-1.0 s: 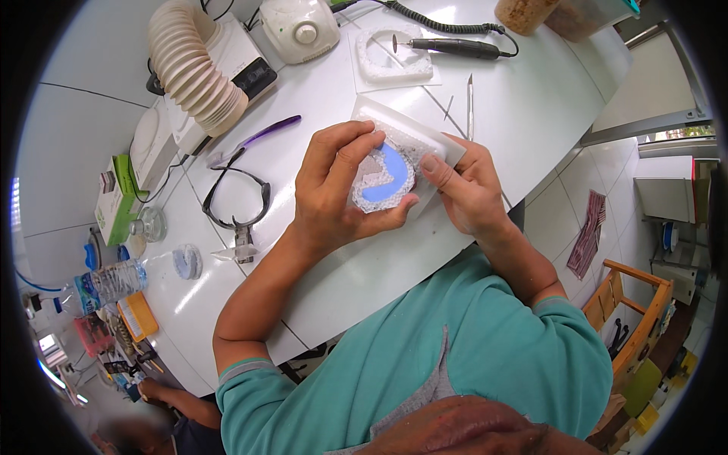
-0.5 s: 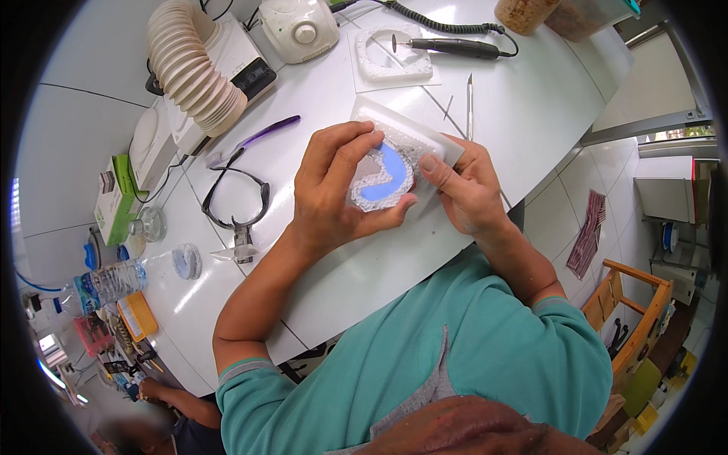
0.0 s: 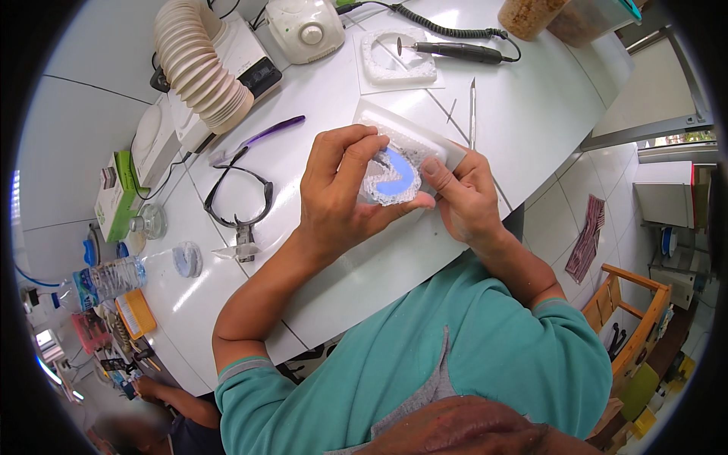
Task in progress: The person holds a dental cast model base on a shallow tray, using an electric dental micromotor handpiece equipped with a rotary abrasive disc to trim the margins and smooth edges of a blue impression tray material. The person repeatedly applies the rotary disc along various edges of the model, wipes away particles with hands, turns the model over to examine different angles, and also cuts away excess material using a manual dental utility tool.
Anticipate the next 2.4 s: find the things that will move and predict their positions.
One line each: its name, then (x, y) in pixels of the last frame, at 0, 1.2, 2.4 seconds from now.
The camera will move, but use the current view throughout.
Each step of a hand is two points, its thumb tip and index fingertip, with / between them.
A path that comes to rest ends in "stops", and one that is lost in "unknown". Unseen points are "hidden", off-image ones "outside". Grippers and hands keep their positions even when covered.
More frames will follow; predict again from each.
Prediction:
white and blue dental cast on a translucent plastic tray: (398, 166) (410, 179) (409, 177)
left hand: (426, 207)/(382, 139) (439, 220)/(405, 156) (431, 218)/(404, 157)
right hand: (427, 159)/(405, 148) (440, 163)/(420, 165) (448, 157)/(422, 160)

